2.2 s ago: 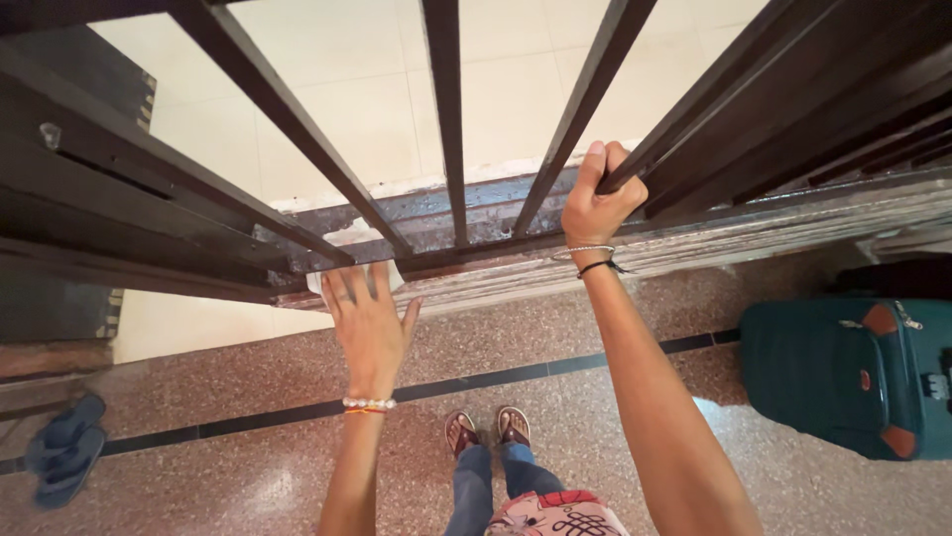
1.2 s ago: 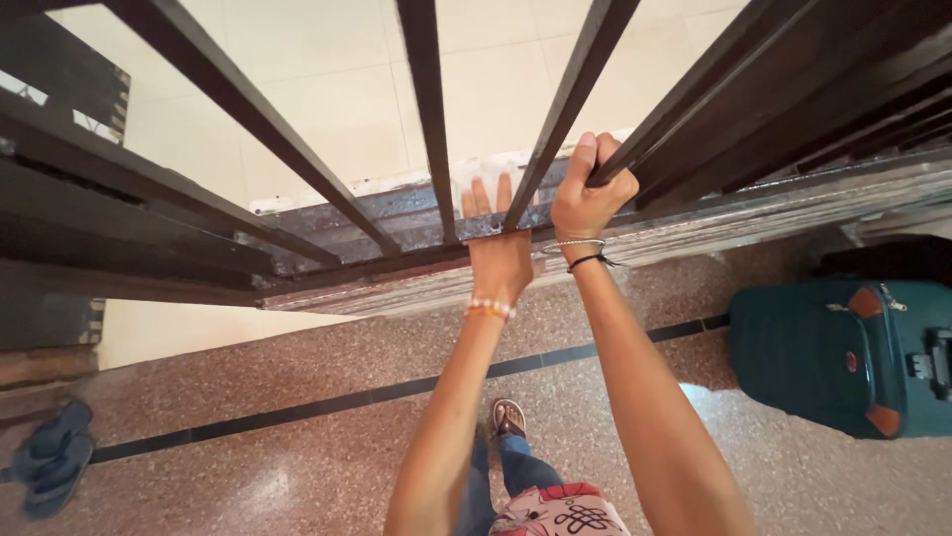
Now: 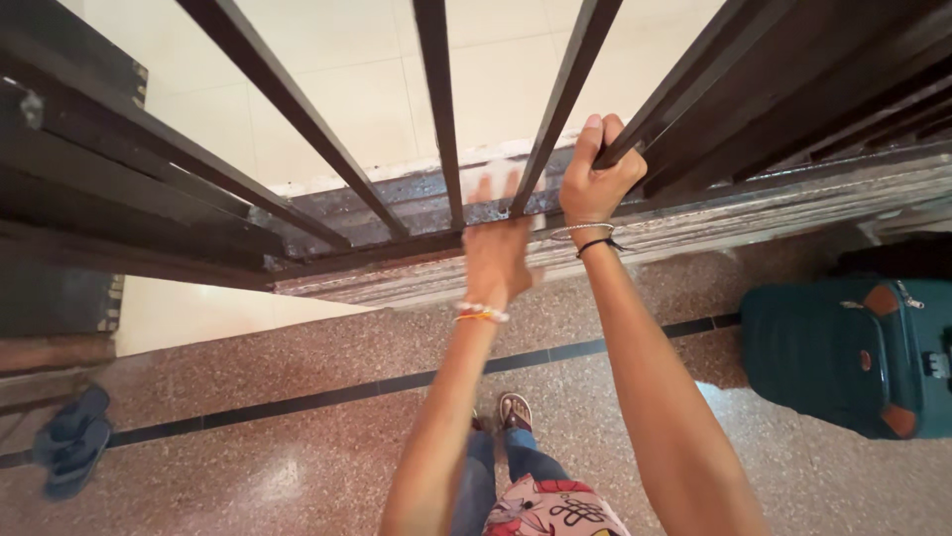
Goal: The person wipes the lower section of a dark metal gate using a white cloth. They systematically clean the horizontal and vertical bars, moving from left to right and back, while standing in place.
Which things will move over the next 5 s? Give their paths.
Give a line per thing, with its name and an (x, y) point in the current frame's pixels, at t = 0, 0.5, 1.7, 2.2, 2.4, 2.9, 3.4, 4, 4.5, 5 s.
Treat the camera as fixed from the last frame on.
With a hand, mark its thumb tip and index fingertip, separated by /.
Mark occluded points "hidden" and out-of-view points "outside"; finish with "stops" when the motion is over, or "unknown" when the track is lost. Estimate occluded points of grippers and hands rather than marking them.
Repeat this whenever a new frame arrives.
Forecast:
white cloth: (494, 180) (322, 212) hidden (356, 255) (294, 273) (458, 228) (632, 180) (591, 37) (669, 195) (686, 135)
left hand: (536, 275)/(527, 187) (409, 284)/(355, 203) (575, 263)/(573, 231) (351, 304)/(372, 261) (264, 320)/(303, 279) (466, 266)/(484, 251) (585, 215)/(641, 192) (626, 63)/(672, 3) (671, 232)/(689, 190) (701, 200)/(685, 149)
right hand: (597, 120)/(594, 150) (598, 119)/(596, 153) (603, 119)/(598, 148) (527, 124)/(528, 154) (512, 132)/(518, 168) (515, 128)/(512, 143) (660, 230)/(681, 200) (851, 213)/(868, 192) (827, 229)/(840, 204) (705, 205)/(706, 154)

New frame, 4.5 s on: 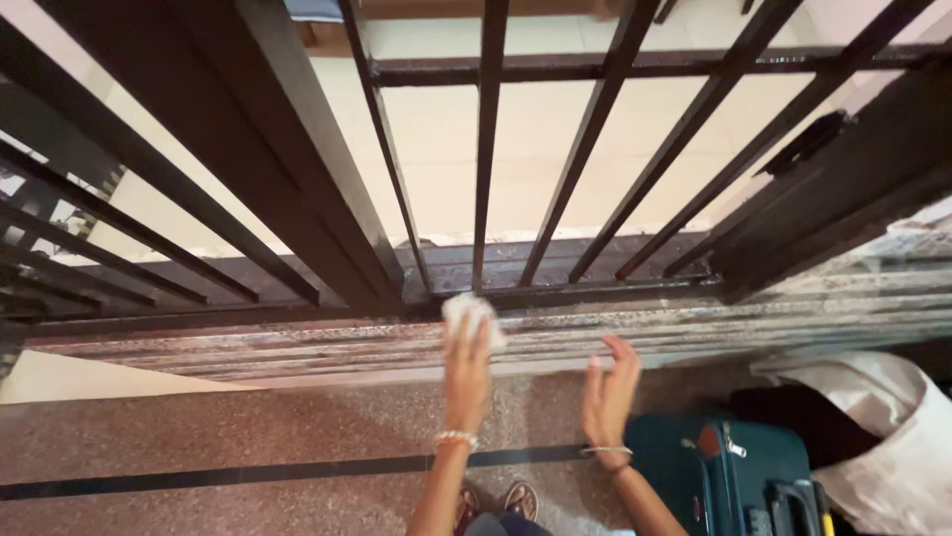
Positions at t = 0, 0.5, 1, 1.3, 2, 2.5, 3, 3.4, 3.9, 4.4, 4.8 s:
white cloth: (470, 316) (471, 267) (455, 259) (469, 242) (642, 238) (559, 224) (442, 289) (431, 252) (612, 223) (623, 226) (555, 227)
left hand: (475, 349)/(483, 314) (495, 323)/(478, 277) (545, 311)/(496, 215) (583, 280)/(524, 157) (536, 237)/(540, 211) (522, 222)/(526, 222) (542, 219)/(532, 223) (542, 221)/(531, 213) (460, 263)/(432, 248) (433, 184)/(439, 147) (440, 183)/(451, 167)
right hand: (595, 361)/(607, 340) (472, 333)/(481, 287) (437, 314)/(437, 262) (481, 300)/(494, 268) (615, 294)/(636, 242) (513, 284)/(556, 217) (453, 364)/(449, 290) (439, 313)/(417, 244) (598, 280)/(590, 225) (612, 294)/(612, 238) (535, 292)/(541, 221)

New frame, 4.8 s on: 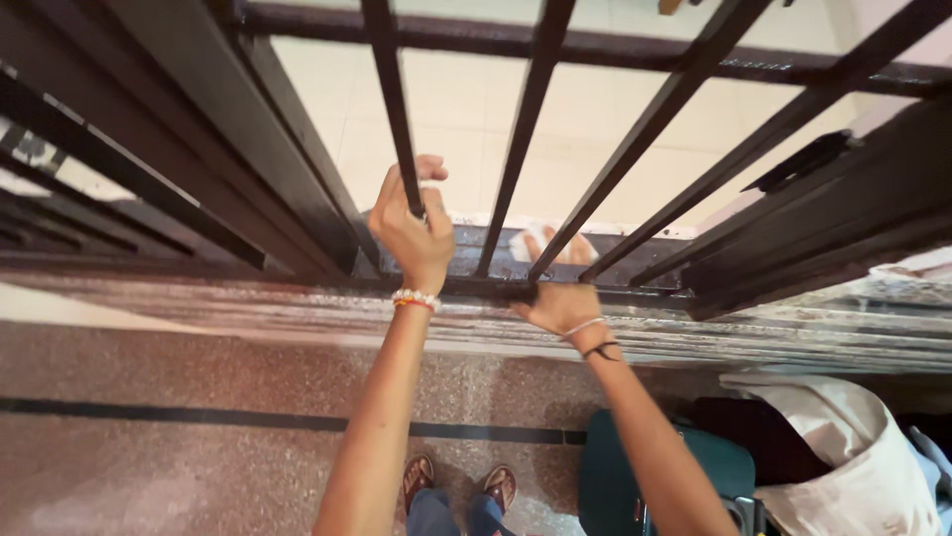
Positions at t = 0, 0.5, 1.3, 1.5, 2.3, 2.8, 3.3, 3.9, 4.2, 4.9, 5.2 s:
white cloth: (544, 246) (519, 292) (528, 288) (476, 253) (502, 286) (598, 271) (400, 288) (584, 276) (595, 277) (398, 288) (512, 275)
right hand: (513, 306)/(532, 238) (536, 307)/(534, 296) (553, 289)/(542, 259) (477, 296)/(469, 272) (516, 296)/(508, 270) (594, 296)/(602, 254) (404, 291)/(416, 271) (583, 301)/(587, 270) (570, 304)/(593, 267) (412, 300)/(421, 299) (513, 296)/(515, 267)

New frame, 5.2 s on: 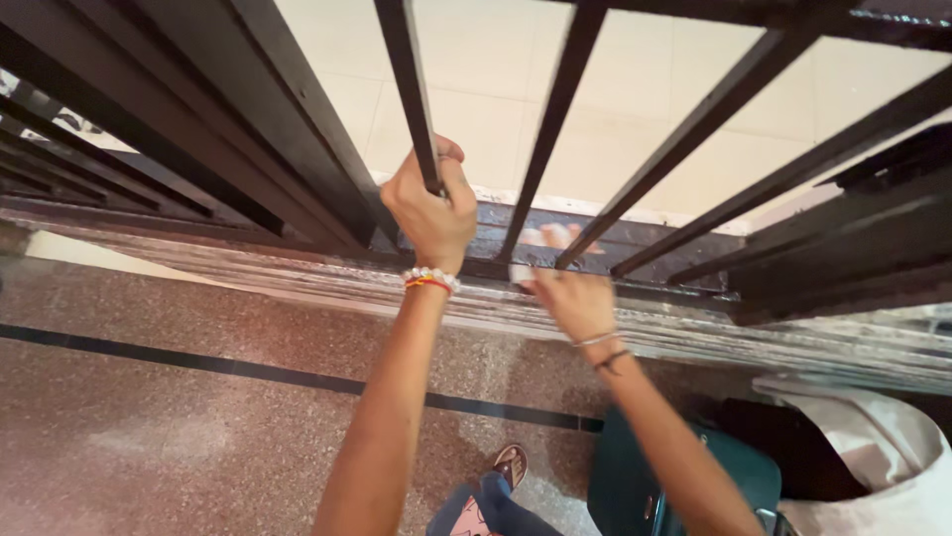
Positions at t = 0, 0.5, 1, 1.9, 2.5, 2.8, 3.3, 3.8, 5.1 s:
white cloth: (528, 261) (596, 265) (406, 264) (628, 285) (607, 295) (587, 280) (532, 279) (485, 260) hidden
right hand: (527, 282)/(532, 252) (580, 288)/(595, 243) (408, 272)/(411, 262) (609, 302)/(637, 249) (591, 310)/(612, 254) (575, 264)/(583, 218) (527, 280)/(527, 249) (475, 280)/(482, 256) (463, 281)/(460, 267)

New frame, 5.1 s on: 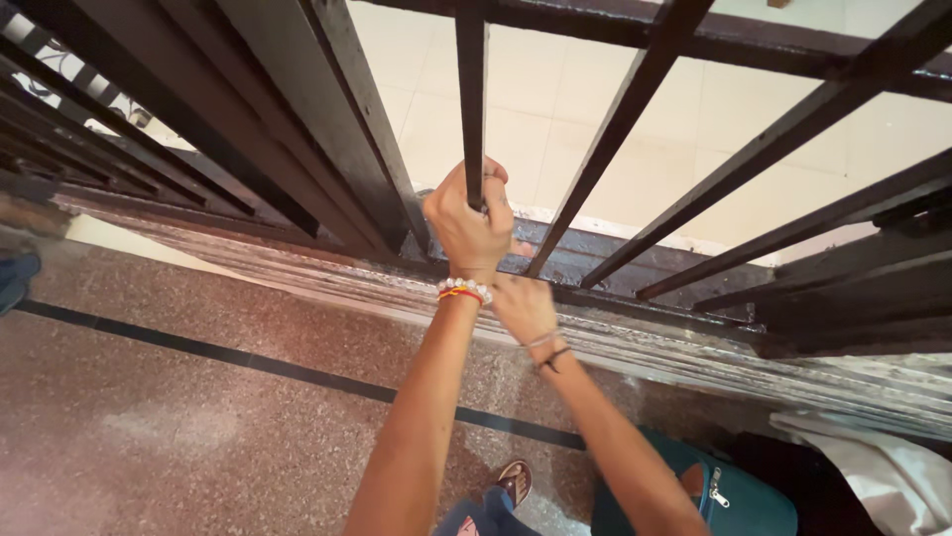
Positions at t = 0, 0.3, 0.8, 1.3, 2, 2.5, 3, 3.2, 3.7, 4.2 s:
white cloth: hidden (595, 302) (562, 294) (440, 263) (718, 364) outside (769, 300) (795, 358) (844, 244) (754, 337)
right hand: (486, 290)/(483, 275) (627, 315)/(588, 298) (601, 303)/(558, 291) (475, 293)/(455, 274) (696, 350)/(710, 344) outside (773, 292)/(793, 292) (800, 355)/(824, 335) (859, 243)/(920, 223) (755, 326)/(785, 316)

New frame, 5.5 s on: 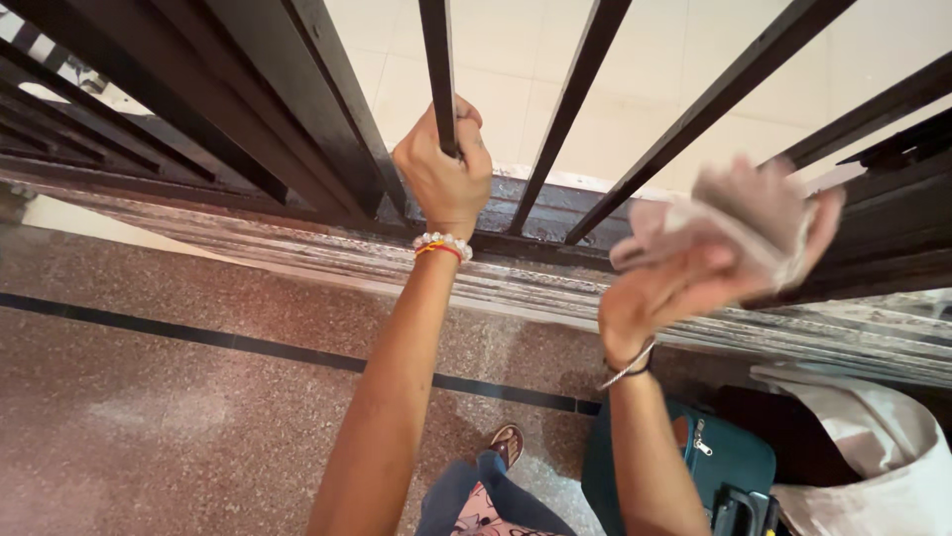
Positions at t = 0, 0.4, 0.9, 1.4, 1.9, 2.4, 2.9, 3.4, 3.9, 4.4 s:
white cloth: (721, 228) (609, 178) (610, 279) (541, 126) (509, 215) (743, 196) (576, 217) (833, 241) (655, 218) (847, 270)
right hand: (716, 274)/(759, 237) (620, 172)/(651, 147) (615, 294)/(632, 250) (558, 107)/(599, 65) (516, 214)/(525, 196) (711, 207)/(761, 172) (589, 210)/(608, 192) (802, 274)/(880, 244) (667, 216)/(694, 198) (832, 296)/(920, 292)

